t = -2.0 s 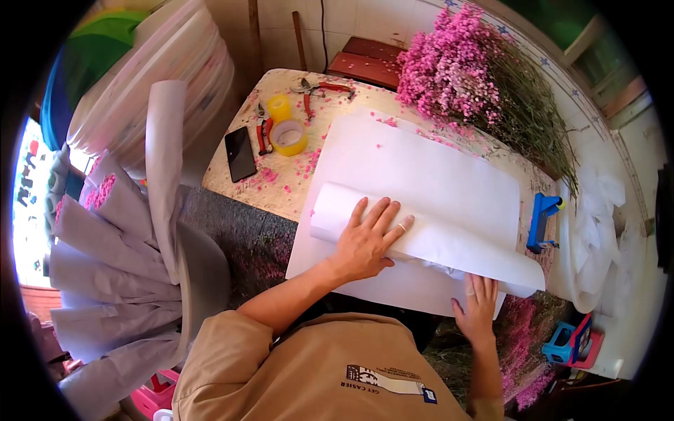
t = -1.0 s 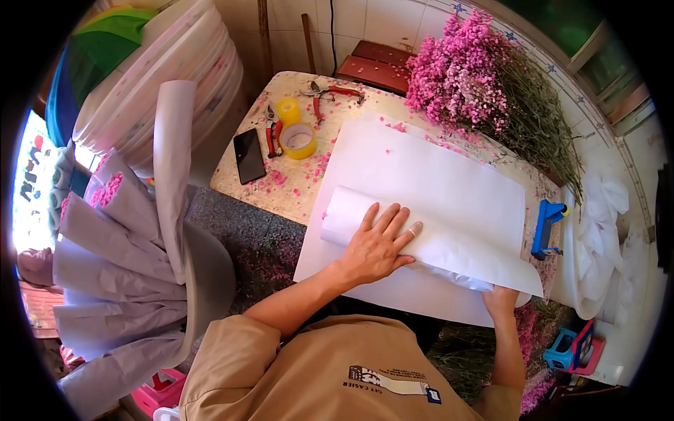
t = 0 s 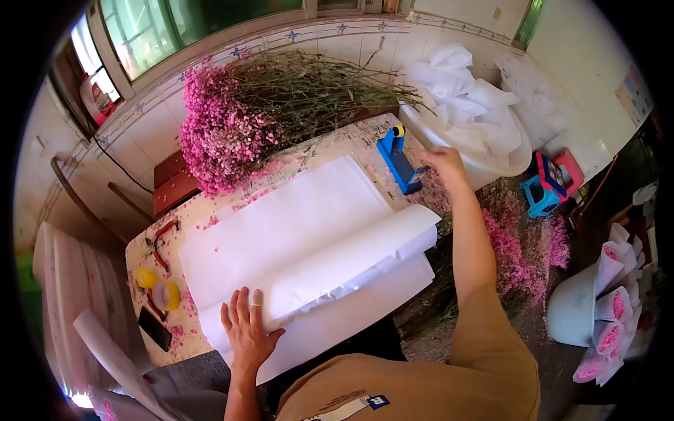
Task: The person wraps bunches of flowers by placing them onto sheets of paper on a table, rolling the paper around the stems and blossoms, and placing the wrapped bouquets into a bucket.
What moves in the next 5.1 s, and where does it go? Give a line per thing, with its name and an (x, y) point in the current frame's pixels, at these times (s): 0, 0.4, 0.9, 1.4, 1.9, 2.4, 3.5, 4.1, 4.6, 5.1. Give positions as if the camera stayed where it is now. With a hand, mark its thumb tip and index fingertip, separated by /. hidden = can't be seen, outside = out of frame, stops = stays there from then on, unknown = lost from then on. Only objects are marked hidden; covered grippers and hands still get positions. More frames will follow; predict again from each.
bouquet wrapped in white paper: (329, 274) (320, 280) (289, 297) (296, 291) (328, 271) (318, 280) (285, 297) (314, 281) (306, 255) (302, 265)
left hand: (282, 333)/(258, 293) (278, 332)/(255, 294) (278, 332)/(253, 294) (266, 301)/(249, 284) (261, 299)/(251, 283) (244, 315)/(230, 298) (205, 331)/(211, 335) (300, 306)/(291, 265) (268, 279)/(273, 244) (314, 264)/(319, 245)
right hand: (422, 153)/(427, 159) (434, 188)/(440, 184) (279, 309)/(296, 312) (335, 287)/(348, 283) (416, 151)/(420, 156) (427, 189)/(431, 190) (224, 333)/(219, 305) (343, 288)/(335, 261) (353, 257)/(347, 232) (380, 246)/(376, 235)

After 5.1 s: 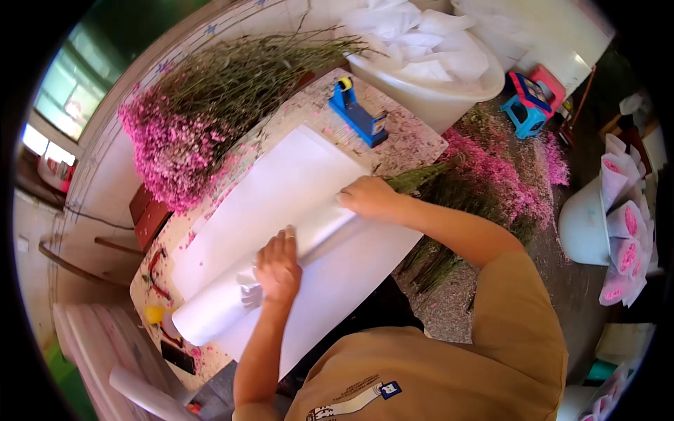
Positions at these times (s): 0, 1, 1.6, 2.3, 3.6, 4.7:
bouquet wrapped in white paper: (279, 256) (238, 252) (280, 269) (304, 201) (298, 219) (268, 264)
bouquet wrapped in white paper: (150, 398) (150, 398) (150, 398) (150, 398) (150, 398) outside
left hand: (291, 251)/(290, 230) (309, 215)/(316, 194) (348, 231)/(337, 198) (373, 180)/(371, 159) (380, 182)/(383, 157) (181, 408)/outside
right hand: (356, 211)/(349, 201) (338, 198)/(320, 176) (372, 220)/(361, 201) (379, 113)/(384, 115) (389, 151)/(394, 140) (311, 275)/(262, 234)

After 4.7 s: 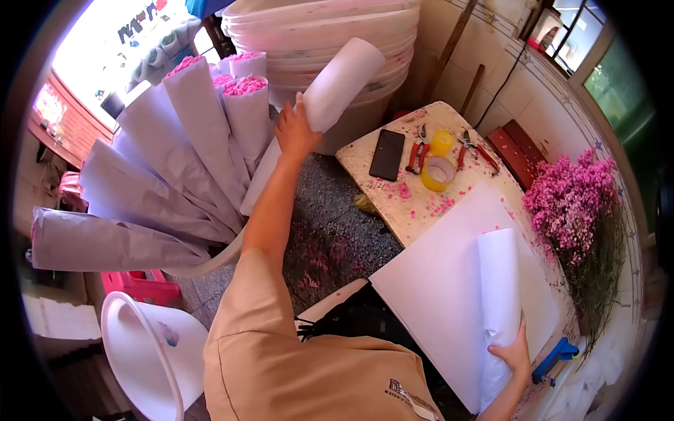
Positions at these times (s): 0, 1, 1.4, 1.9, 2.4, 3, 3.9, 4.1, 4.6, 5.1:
bouquet wrapped in white paper: (500, 310) (500, 318) (501, 316) (494, 324) (505, 251) (129, 89) (193, 142) (201, 132) hidden hidden
bouquet wrapped in white paper: (307, 121) (109, 193) (103, 219) (112, 234) (112, 234) (112, 234) (112, 234) (112, 234) hidden hidden
left hand: (323, 135)/(303, 97) (152, 195)/(131, 173) (135, 214)/(125, 193) (322, 242)/(320, 220) (511, 281)/(505, 221) unknown
right hand: (491, 351)/(523, 310) (496, 348)/(520, 312) (498, 348)/(519, 311) (495, 349)/(509, 315) (537, 337)/(586, 246) (512, 283)/(525, 256) (488, 302)/(494, 286) (488, 298)/(491, 286) unknown

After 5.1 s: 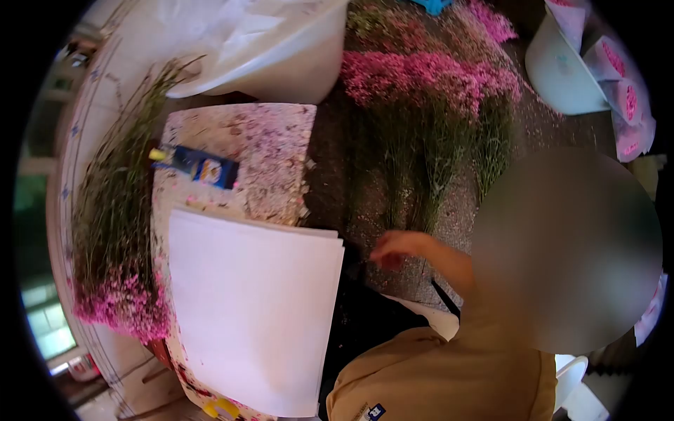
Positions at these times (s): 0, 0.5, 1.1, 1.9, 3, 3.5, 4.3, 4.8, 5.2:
bunch of pink flowers: (444, 137) (440, 136) (446, 127) hidden (232, 256) (225, 268) (249, 269) (268, 272) (268, 272)
left hand: (269, 416)/(273, 416) (245, 310)/(259, 317) (243, 312)/(257, 318) (321, 376)/(290, 361) (288, 406)/(269, 387) (279, 414)/(269, 389) (204, 401)/(187, 395) (219, 404)/(205, 396) outside/(172, 419)
right hand: (372, 256)/(378, 264) (429, 195)/(448, 201) (437, 179)/(435, 183) unknown

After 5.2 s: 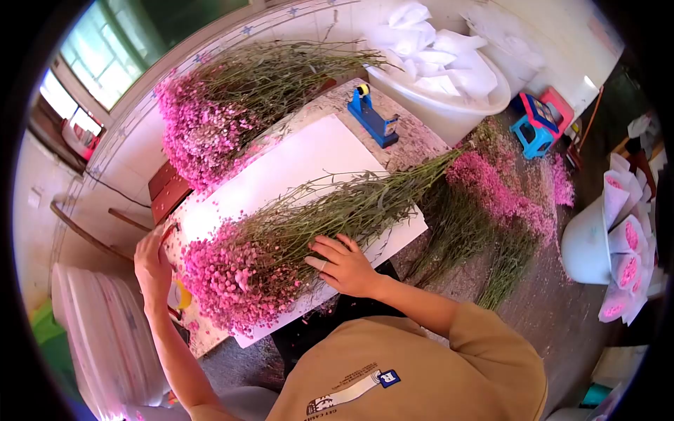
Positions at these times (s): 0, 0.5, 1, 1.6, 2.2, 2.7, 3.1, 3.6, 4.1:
bunch of pink flowers: (311, 232) (311, 232) (309, 227) (303, 226) (319, 226) (313, 236) (313, 248) (315, 236) (319, 219)
sprig of pink flowers: hidden hidden hidden hidden (258, 158) (94, 275) hidden hidden hidden
left hand: (161, 245)/(162, 228) (350, 209)/(342, 206) (356, 186)/(350, 187) (377, 195)/(375, 192) (248, 153)/(264, 142) unknown
right hand: (323, 275)/(310, 260) (347, 278)/(335, 263) (409, 174)/(416, 154) (403, 165)/(407, 148) (398, 167)/(408, 150) (400, 166)/(404, 148) (401, 167)/(404, 148) (401, 164)/(405, 147) (205, 274)/(202, 232)

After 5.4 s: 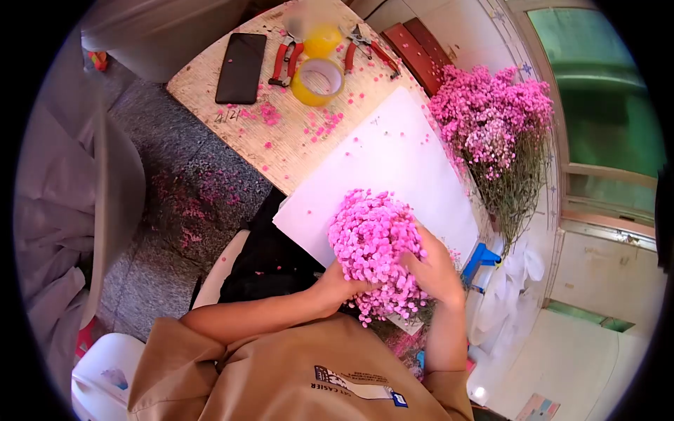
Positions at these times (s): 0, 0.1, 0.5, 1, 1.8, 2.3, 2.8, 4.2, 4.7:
bunch of pink flowers: (388, 263) (394, 260) (384, 247) (382, 246) (381, 243) (379, 253) (370, 224) (434, 243) hidden
sheet of white paper: (379, 200) (379, 200) (379, 200) (379, 200) (379, 200) (380, 203) (383, 202) (373, 228) (381, 214)
left hand: (382, 287)/(378, 251) (380, 285)/(380, 250) (349, 269)/(349, 255) (342, 203)/(344, 194) (320, 212)/(322, 209) (332, 296)/(334, 289) (333, 284)/(332, 276) (390, 205)/(386, 194) (382, 220)/(439, 202)
right hand: (395, 253)/(405, 221) (408, 287)/(417, 222) (379, 260)/(403, 202) (380, 254)/(397, 200) (381, 251)/(395, 197) (381, 252)/(385, 212) (362, 219)/(368, 180) (390, 269)/(430, 229) (413, 234)/(439, 189)

